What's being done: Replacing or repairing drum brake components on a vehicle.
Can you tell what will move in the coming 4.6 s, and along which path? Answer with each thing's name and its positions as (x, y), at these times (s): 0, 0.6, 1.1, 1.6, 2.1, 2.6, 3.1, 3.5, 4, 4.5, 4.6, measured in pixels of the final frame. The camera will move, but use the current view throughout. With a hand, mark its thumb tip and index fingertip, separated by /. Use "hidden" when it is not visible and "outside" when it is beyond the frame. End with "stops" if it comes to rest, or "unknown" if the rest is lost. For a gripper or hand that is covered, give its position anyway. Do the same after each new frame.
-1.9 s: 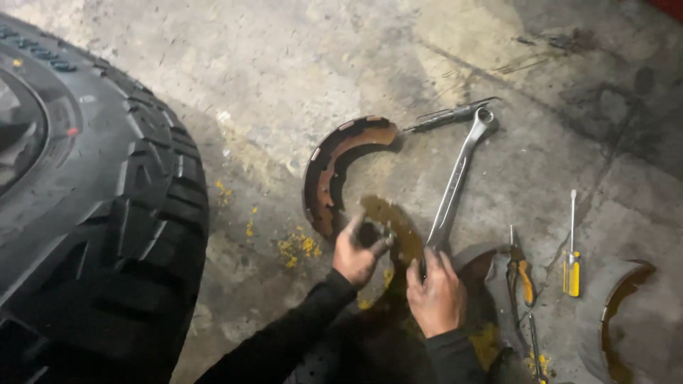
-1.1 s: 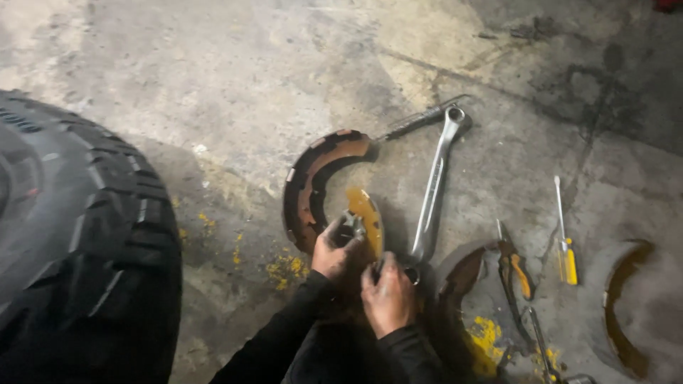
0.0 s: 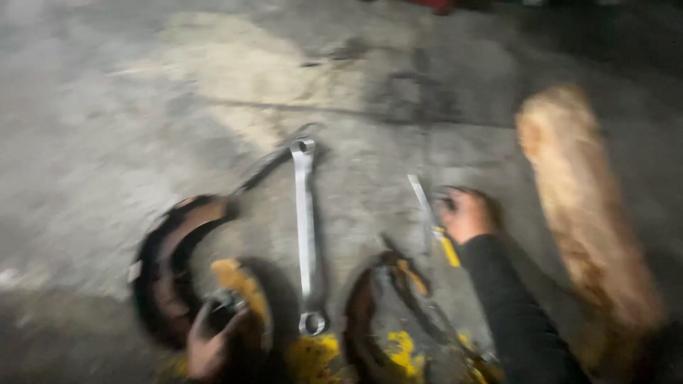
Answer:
new gold brake shoe with small adjuster lever: (254, 309) (249, 315) (286, 332) (291, 311) (283, 312) (282, 310) (284, 314) (285, 312) (287, 318) (308, 325) (304, 328)
left hand: (240, 315)/(232, 298) (238, 318)/(242, 312) (258, 351)/(263, 341) (255, 366)/(247, 369) (248, 377)/(246, 360) (244, 370)/(248, 360) (249, 369)/(260, 365) (255, 368)/(266, 357) (257, 372)/(265, 370) outside/(269, 373) outside/(270, 377)
right hand: (443, 205)/(451, 192) (388, 229)/(390, 222) (299, 342)/(301, 328) (302, 341)/(298, 326) (295, 341)/(294, 330) (302, 337)/(301, 330) (301, 340)/(298, 330) (298, 344)/(297, 329) (298, 345)/(304, 298) (326, 346)/(334, 284) (318, 349)/(319, 291)

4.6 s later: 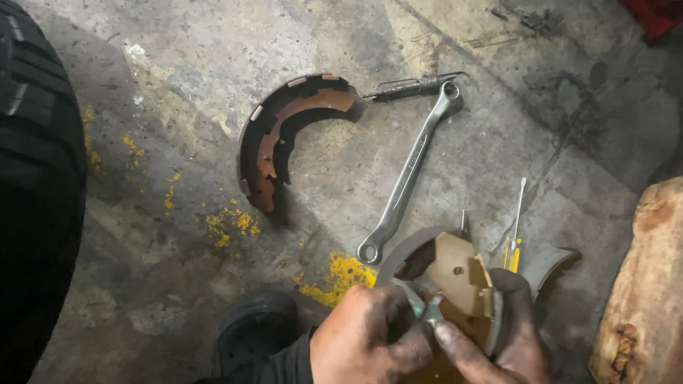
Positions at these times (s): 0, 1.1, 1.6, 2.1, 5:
new gold brake shoe with small adjuster lever: (467, 307) (468, 319) (484, 336) (484, 339) (590, 246)
left hand: (428, 342)/(425, 333) (423, 342)/(438, 331) (427, 365)/(437, 347) (426, 357)/(433, 348) (281, 256)/(286, 222)
right hand: (448, 328)/(475, 276) (455, 333)/(503, 287) (448, 361)/(507, 331) (471, 350)/(533, 319) (622, 230)/(649, 228)

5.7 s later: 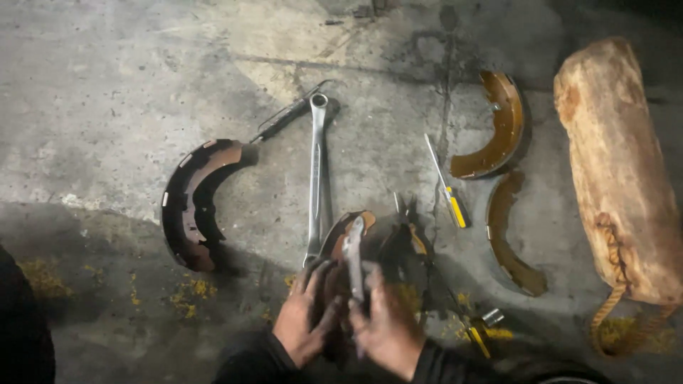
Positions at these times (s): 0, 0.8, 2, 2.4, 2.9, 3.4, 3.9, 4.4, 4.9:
rusty brake shoe with long parking brake lever: (344, 261) (338, 253) (338, 275) (336, 278) (317, 274) (322, 270) (317, 264) (311, 267) (312, 261)
orange-handled needle-nose pliers: (411, 233) (411, 233) (421, 312) (425, 300) (388, 360) stops
yellow-handled flat screwdriver: (448, 190) (448, 190) (448, 190) (448, 190) (448, 190) (437, 197) (449, 330) (438, 310) (432, 336)
yellow and clear handled screwdriver: (471, 327) hidden hidden hidden (449, 326) (454, 336) stops
left hand: (337, 308)/(322, 262) (334, 322)/(325, 272) (317, 323)/(330, 301) (304, 324)/(319, 305) (290, 316)/(297, 277) (294, 303)/(303, 273) (289, 288)/(309, 253) stops
right hand: (354, 309)/(373, 265) (383, 268)/(412, 235) (414, 340)/(434, 324) (428, 330)/(432, 285) (440, 360)/(440, 332) (430, 234)/(443, 216) (448, 343)/(440, 318) (450, 335)/(427, 298) (433, 360)/(430, 315)

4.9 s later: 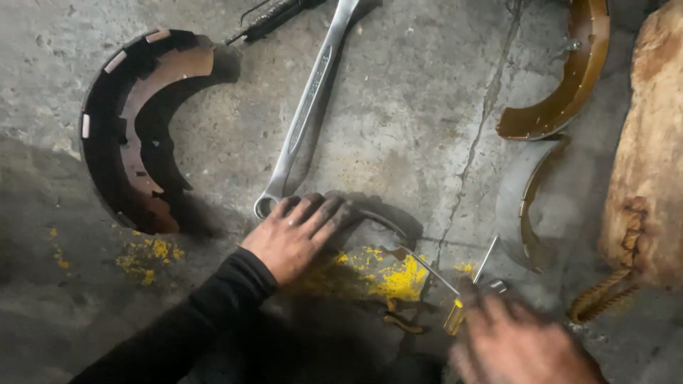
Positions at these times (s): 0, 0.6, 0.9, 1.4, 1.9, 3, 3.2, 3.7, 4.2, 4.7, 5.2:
rusty brake shoe with long parking brake lever: (347, 215) (350, 207) (350, 210) (350, 207) (354, 211) (357, 206) (357, 208) (361, 211) (353, 215) (353, 206) (353, 201)
yellow-handled flat screwdriver: (459, 300) (449, 272) (456, 275) (467, 291) (474, 287) (461, 279) (457, 270) (453, 273) (427, 280) (438, 275) (419, 237)
left hand: (315, 240)/(340, 206) (320, 237)/(344, 200) (320, 235)/(346, 198) (324, 236)/(348, 202) (323, 236)/(349, 202) (324, 237)/(348, 201) (325, 238)/(349, 201) (325, 239)/(350, 201) (325, 240)/(347, 204) (325, 260)/(351, 199) (328, 231)/(349, 197)
right hand: (476, 341)/(474, 289) (472, 328)/(459, 283) (483, 312)/(472, 271) (493, 329)/(478, 297) (492, 320)/(479, 295) (474, 314)/(470, 292) (466, 311)/(457, 288) (488, 340)/(464, 296) (436, 337)/(446, 304) (464, 285)/(460, 278) (455, 303)/(454, 286)

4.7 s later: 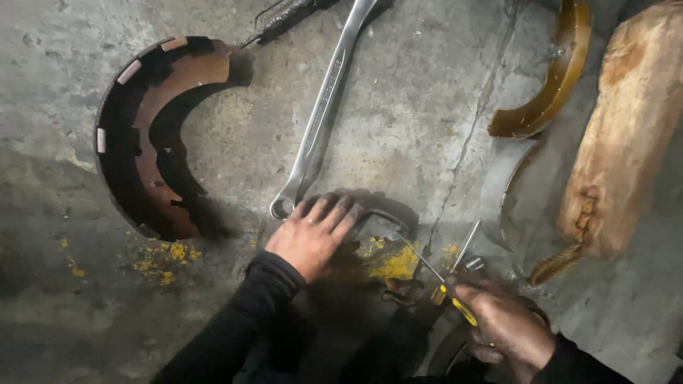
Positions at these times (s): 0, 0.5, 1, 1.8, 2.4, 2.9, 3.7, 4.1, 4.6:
silver offset ring wrench: (326, 99) (326, 99) (326, 99) (326, 99) (326, 99) (326, 99) (326, 99) (326, 99) (290, 110)
rusty brake shoe with long parking brake lever: (361, 208) (361, 203) (360, 211) (425, 272) (352, 205) (310, 216) stops
yellow-handled flat screwdriver: (445, 288) (428, 257) (434, 271) (528, 259) (290, 234) (312, 233) (299, 245) (297, 242) (291, 242)
left hand: (332, 259)/(359, 202) (336, 233)/(358, 200) (333, 240)/(358, 207) (442, 289)/(439, 214) (289, 253)/(277, 224) (332, 254)/(307, 210) (307, 236)/(302, 213) (302, 238)/(280, 207) (296, 239)/(271, 206)
right hand: (461, 287)/(456, 276) (451, 302)/(451, 286) (454, 322)/(452, 307) (552, 286)/(550, 277) (428, 260)/(429, 235) (482, 270)/(480, 254) (400, 201)/(392, 181) (320, 142)/(282, 112) (317, 105)/(315, 101)

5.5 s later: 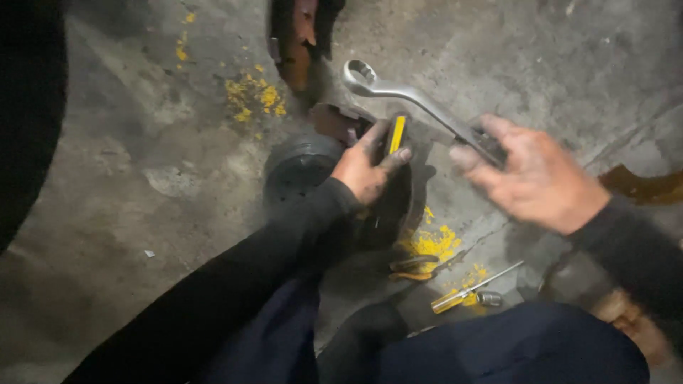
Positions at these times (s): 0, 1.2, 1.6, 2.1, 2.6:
silver offset ring wrench: (459, 130) (383, 143) (411, 182) (563, 174) (541, 209)
rusty brake shoe with long parking brake lever: (390, 176) (392, 144) (415, 135) stops
yellow-handled flat screwdriver: (395, 147) (369, 109) (381, 160) (437, 157) (439, 140)
left hand: (408, 153)/(387, 122) (379, 141)/(362, 91) (360, 184)/(373, 139) (466, 216)/(496, 176) (492, 170)/(494, 139)
right hand: (452, 161)/(475, 137) (399, 182)/(422, 181) (463, 195)/(452, 197) (606, 195)/(599, 187) (563, 208)/(557, 205)

